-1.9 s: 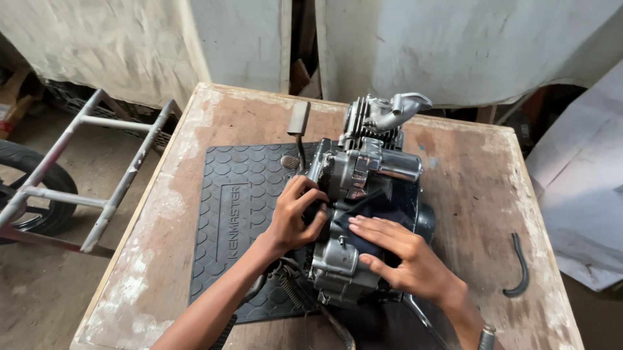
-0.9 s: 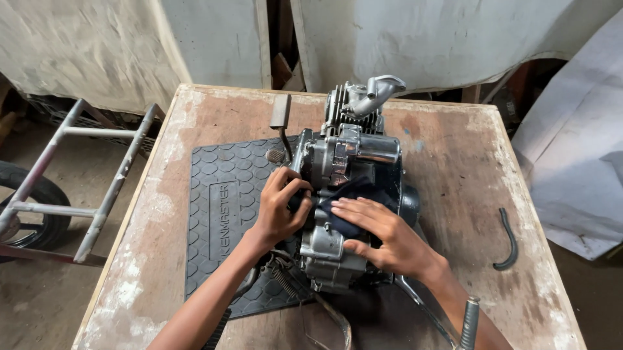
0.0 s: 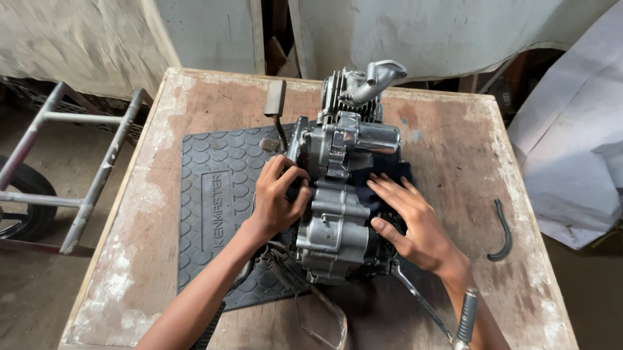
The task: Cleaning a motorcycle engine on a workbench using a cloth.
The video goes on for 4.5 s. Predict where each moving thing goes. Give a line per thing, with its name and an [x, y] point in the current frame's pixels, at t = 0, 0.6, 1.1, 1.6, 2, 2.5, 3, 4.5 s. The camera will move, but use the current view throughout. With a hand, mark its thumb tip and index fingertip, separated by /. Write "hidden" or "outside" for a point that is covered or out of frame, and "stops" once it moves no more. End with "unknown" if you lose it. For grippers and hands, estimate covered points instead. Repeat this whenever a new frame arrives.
dark navy cleaning cloth: [382, 185] [379, 179] [342, 194] [388, 221] [377, 228] [365, 232] [364, 235] [335, 229]
left hand: [307, 179]/[307, 182] [307, 179]/[307, 180] [306, 185]/[307, 179] [308, 187]/[307, 181] [308, 186]/[307, 180] [307, 178]/[307, 180] [310, 187]/[307, 182] [307, 189]/[327, 189]
right hand: [370, 223]/[364, 183] [356, 227]/[360, 186] [348, 237]/[337, 200] [382, 254]/[378, 232] [383, 248]/[373, 238] [375, 243]/[365, 239] [374, 262]/[358, 235] [358, 197]/[355, 181]

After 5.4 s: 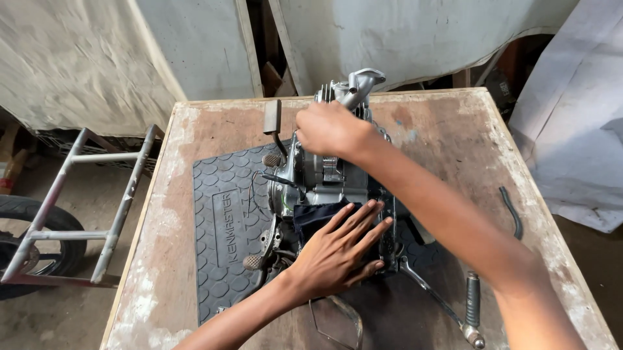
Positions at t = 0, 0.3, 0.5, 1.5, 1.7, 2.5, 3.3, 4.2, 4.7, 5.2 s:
dark navy cleaning cloth: [319, 220] [303, 216] [300, 218] [335, 221] [343, 220] [330, 215] [330, 211] [335, 207] [339, 209] [329, 211]
left hand: [381, 263]/[387, 215] [366, 239]/[358, 191] [369, 238]/[354, 188] [345, 216]/[339, 214] [353, 221]/[351, 219] [346, 223]/[343, 207] [336, 217]/[338, 206] [342, 217]/[342, 205] [342, 217]/[338, 204] [332, 219]/[330, 207]
right hand: [309, 132]/[319, 139] [304, 135]/[309, 135] stops

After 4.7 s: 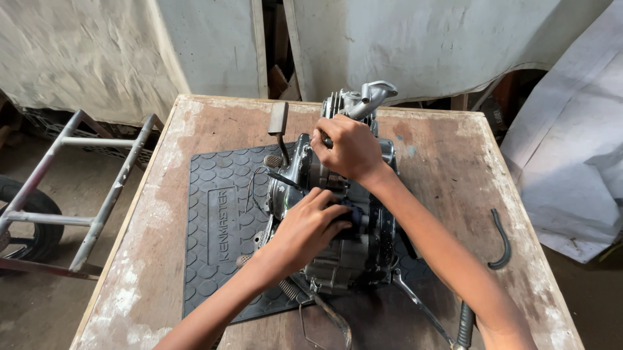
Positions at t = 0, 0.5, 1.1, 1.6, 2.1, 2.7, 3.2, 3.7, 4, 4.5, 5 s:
dark navy cleaning cloth: [347, 216] [336, 216] [330, 214] [330, 217] [326, 218] [351, 218] [338, 216] [329, 216] [337, 216] [361, 215] [366, 218]
left hand: [349, 224]/[346, 211] [338, 224]/[337, 213] [329, 221]/[330, 213] [324, 221]/[330, 215] [322, 220]/[328, 216] [351, 219]/[354, 215] [339, 219]/[340, 213] [333, 220]/[336, 213] [341, 219]/[345, 211] [370, 233]/[374, 224] [374, 236]/[377, 225]

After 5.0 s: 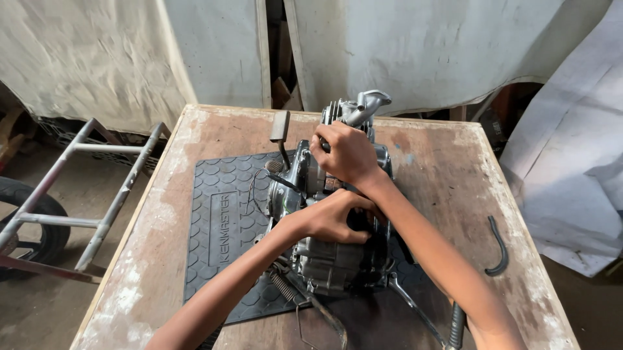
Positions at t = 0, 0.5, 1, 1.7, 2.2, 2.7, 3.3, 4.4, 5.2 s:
dark navy cleaning cloth: [358, 220] [361, 224] [310, 192] [324, 215] [323, 206] [320, 201] [323, 207] [332, 208] [329, 205]
left hand: [366, 237]/[369, 227] [368, 239]/[365, 230] [317, 189]/[324, 176] [335, 223]/[325, 194] [338, 235]/[330, 201] [338, 237]/[332, 214] [335, 235]/[333, 216] [344, 233]/[343, 204] [365, 255]/[365, 216]

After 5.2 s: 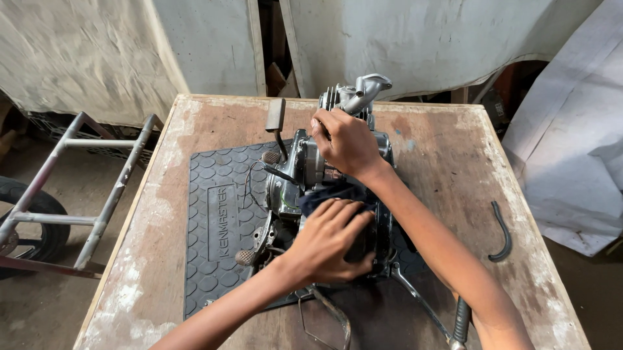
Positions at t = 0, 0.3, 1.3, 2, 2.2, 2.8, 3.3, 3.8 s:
dark navy cleaning cloth: [331, 198] [331, 199] [334, 199] [316, 201] [326, 200] [326, 206] [334, 211] [336, 208]
left hand: [369, 249]/[368, 209] [347, 233]/[346, 200] [359, 239]/[348, 204] [349, 242]/[339, 201] [361, 259]/[362, 204] [343, 240]/[348, 201] [339, 234]/[339, 203] [345, 224]/[340, 204]

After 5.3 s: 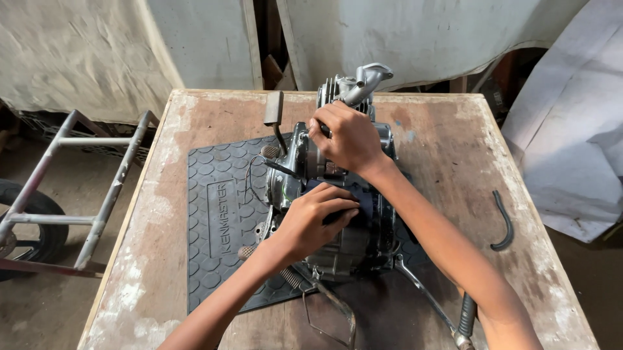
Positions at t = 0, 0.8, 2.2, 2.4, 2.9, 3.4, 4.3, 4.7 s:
dark navy cleaning cloth: [339, 198] [337, 198] [333, 202] [340, 197] [340, 202] [336, 206] [328, 214] [331, 211]
left hand: [354, 210]/[357, 207] [336, 199]/[334, 196] [337, 214]/[326, 192] [359, 232]/[351, 194] [345, 216]/[337, 196] [343, 214]/[335, 197] [342, 220]/[329, 196] [336, 232]/[324, 187]
right hand: [314, 120]/[318, 127] [313, 120]/[317, 127] [310, 120]/[315, 127] [311, 120]/[316, 127] [311, 121]/[322, 132] [305, 121]/[306, 127] [308, 170]/[298, 144] [337, 228]/[325, 179]

